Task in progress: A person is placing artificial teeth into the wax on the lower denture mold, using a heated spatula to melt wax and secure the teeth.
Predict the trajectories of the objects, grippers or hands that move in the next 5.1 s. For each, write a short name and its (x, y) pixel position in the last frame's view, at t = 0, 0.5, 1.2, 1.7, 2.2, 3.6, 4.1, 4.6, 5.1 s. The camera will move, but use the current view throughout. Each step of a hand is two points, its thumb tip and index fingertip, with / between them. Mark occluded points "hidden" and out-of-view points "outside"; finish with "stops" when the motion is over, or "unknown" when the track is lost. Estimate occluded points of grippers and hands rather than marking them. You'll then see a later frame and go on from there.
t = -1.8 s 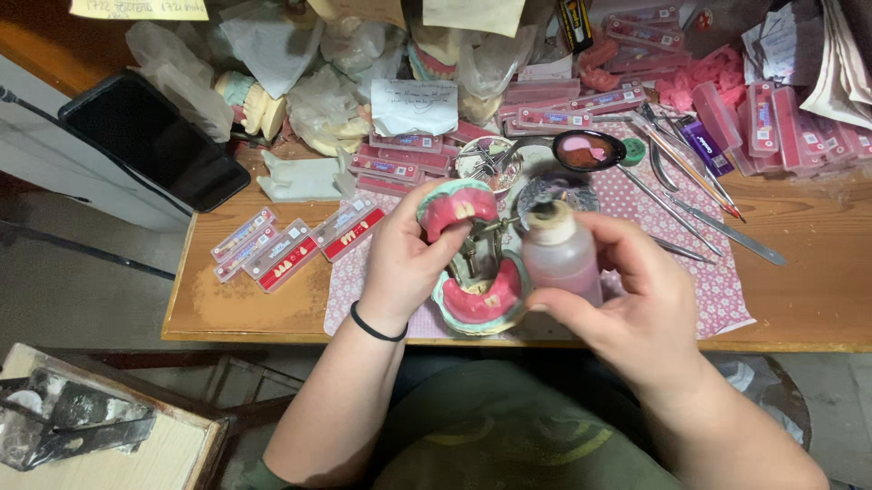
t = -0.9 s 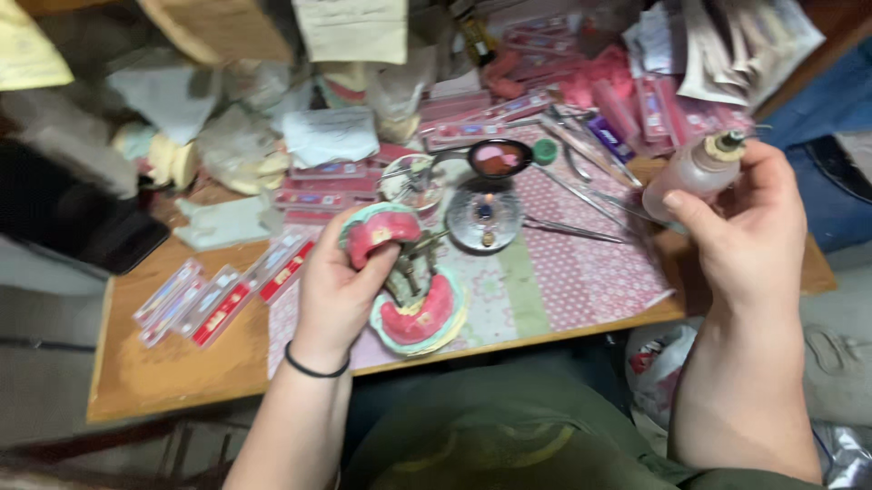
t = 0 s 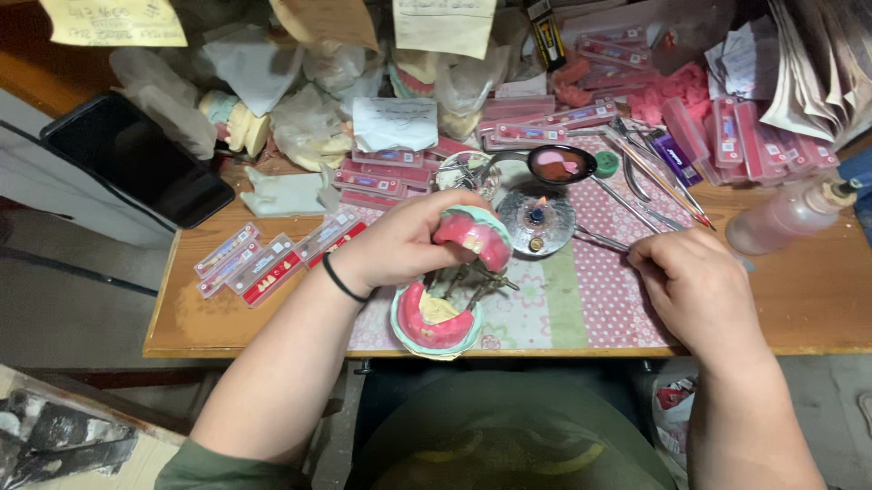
articulator with pink wax denture molds: (454, 279) (457, 273) (447, 278) (443, 286) (441, 286) stops
metal wax spatula: (616, 246) (624, 222) (628, 177) (527, 213) (510, 217) (609, 175) (521, 225) (511, 227) (526, 245)
left hand: (457, 257)/(488, 208) (484, 253)/(507, 222) (479, 258)/(501, 239) (470, 268)/(502, 244) (466, 266)/(502, 243) (467, 270)/(501, 247) stops
right hand: (644, 264)/(637, 263) (619, 229)/(617, 219) (648, 190)/(635, 182) (596, 237)/(570, 234) (578, 244)/(557, 244) (645, 178)/(629, 181) (591, 246)/(568, 243) (575, 250)/(552, 244) (595, 270)/(568, 260)

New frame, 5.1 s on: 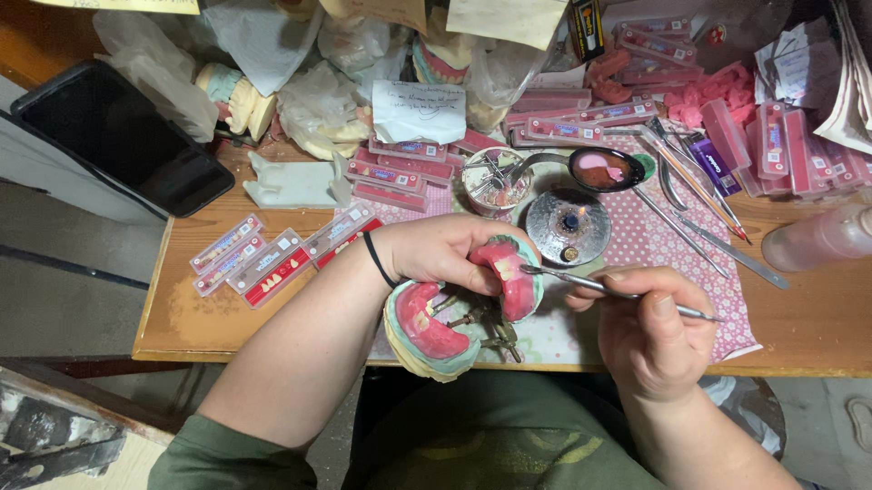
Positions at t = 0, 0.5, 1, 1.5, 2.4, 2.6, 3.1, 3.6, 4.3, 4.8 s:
articulator with pink wax denture molds: (463, 305) (464, 304) (463, 304) (463, 304) (479, 293) (490, 289) (492, 293) (496, 292) stops
metal wax spatula: (620, 294) (624, 298) (612, 289) (614, 294) (660, 250) (661, 251) (715, 255) (720, 240) (648, 258) (608, 304)
left hand: (500, 291)/(535, 265) (499, 290)/(534, 264) (496, 290)/(535, 258) (498, 292)/(536, 262) (499, 269)/(502, 224) (489, 262)/(479, 222) (513, 266)/(503, 204) (512, 261)/(515, 205) (514, 252)/(499, 204) (512, 249)/(497, 201)
right hand: (654, 300)/(618, 284) (650, 305)/(620, 293) (642, 304)/(606, 283) (646, 307)/(603, 285) (679, 243)/(642, 229) (685, 245)/(639, 228) (721, 237)/(677, 224) (711, 223)/(696, 215) (629, 253)/(625, 225) (566, 286)/(564, 272)

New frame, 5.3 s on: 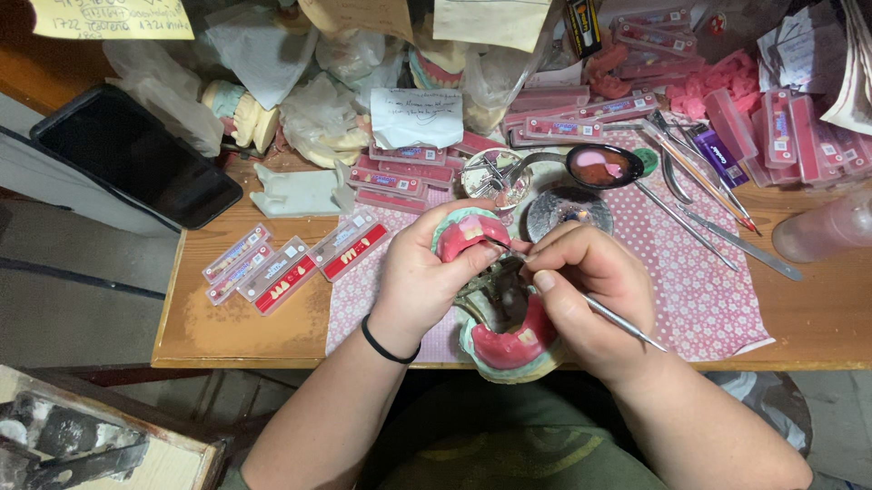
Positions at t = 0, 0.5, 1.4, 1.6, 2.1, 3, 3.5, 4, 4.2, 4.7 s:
metal wax spatula: (578, 294) (572, 302) (565, 306) (574, 297) (588, 288) (562, 315) (550, 310) (609, 289) (671, 275) (752, 229)
left hand: (504, 250)/(491, 201) (503, 252)/(489, 204) (502, 252)/(490, 205) (501, 251)/(490, 204) (506, 251)/(492, 204) (505, 254)/(493, 207) (500, 253)/(488, 206) (504, 260)/(490, 213) (500, 257)/(494, 215) (514, 262)/(508, 213)
right hand: (534, 273)/(532, 271) (530, 274)/(525, 274) (522, 271)/(518, 271) (531, 265)/(527, 265) (555, 264)/(531, 266) (524, 286)/(509, 280) (512, 287)/(498, 284) (565, 253)/(550, 248) (624, 239)/(617, 226) (723, 249)/(741, 220)

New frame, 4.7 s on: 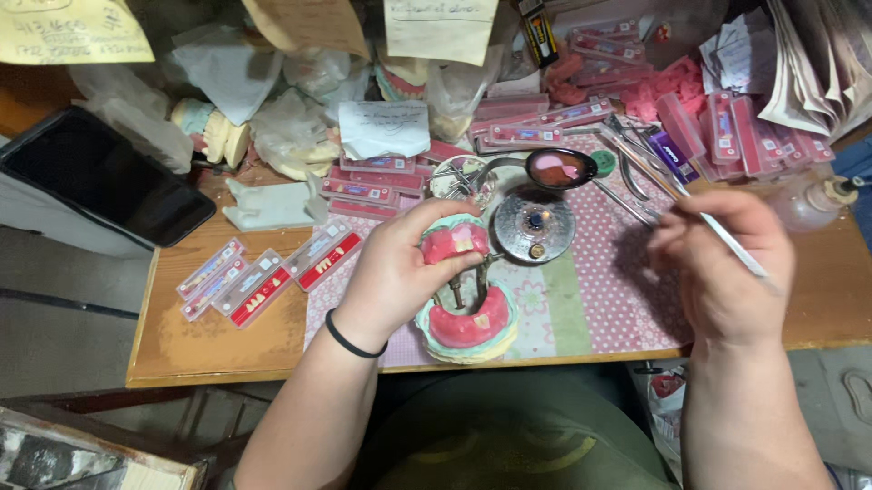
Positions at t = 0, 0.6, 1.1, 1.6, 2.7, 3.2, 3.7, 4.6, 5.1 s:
metal wax spatula: (702, 216) (607, 240) (619, 240) stops
left hand: (481, 257)/(474, 211) (478, 260)/(465, 211) (477, 261)/(464, 206) (479, 260)/(466, 206) (465, 264)/(446, 208) (472, 266)/(451, 212) (470, 272)/(449, 212) (364, 285)/(351, 222) (225, 290)/(227, 286)
right hand: (675, 235)/(688, 207) (619, 249)/(610, 240) (585, 156)/(576, 146) (587, 149)/(605, 143) (575, 168)/(556, 141) (549, 162)/(553, 154) (546, 118)/(539, 98) (648, 218)/(671, 235) (647, 214)/(641, 204)

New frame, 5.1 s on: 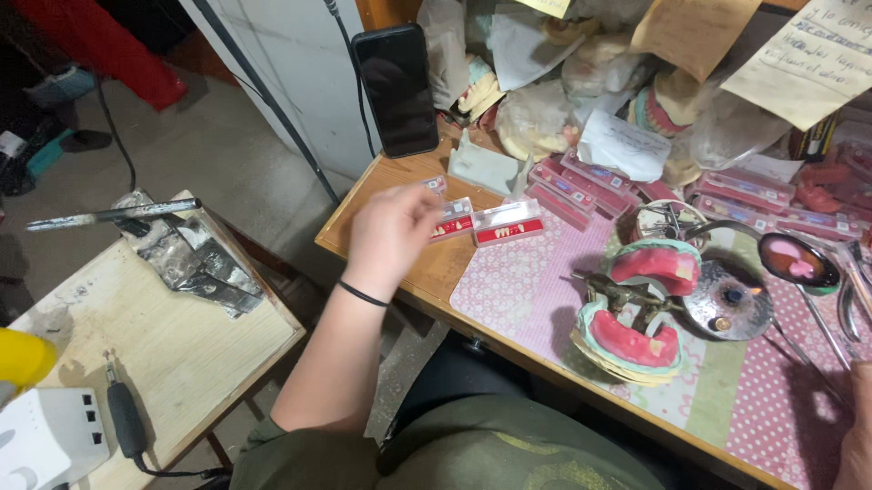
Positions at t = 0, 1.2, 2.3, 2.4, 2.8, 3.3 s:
metal wax spatula: (812, 365) (825, 371) (845, 360) (835, 358) stops
left hand: (436, 212)/(437, 210) (664, 309)/(695, 258) (641, 287)/(641, 226) (644, 286)/(643, 227) (653, 293)/(651, 235) (647, 296)/(642, 238)
right hand: (861, 360)/(853, 347) (860, 415)/(871, 413) (825, 346)/(829, 325) (819, 343)/(816, 320) (868, 362)/(822, 329) (867, 362)/(821, 324)

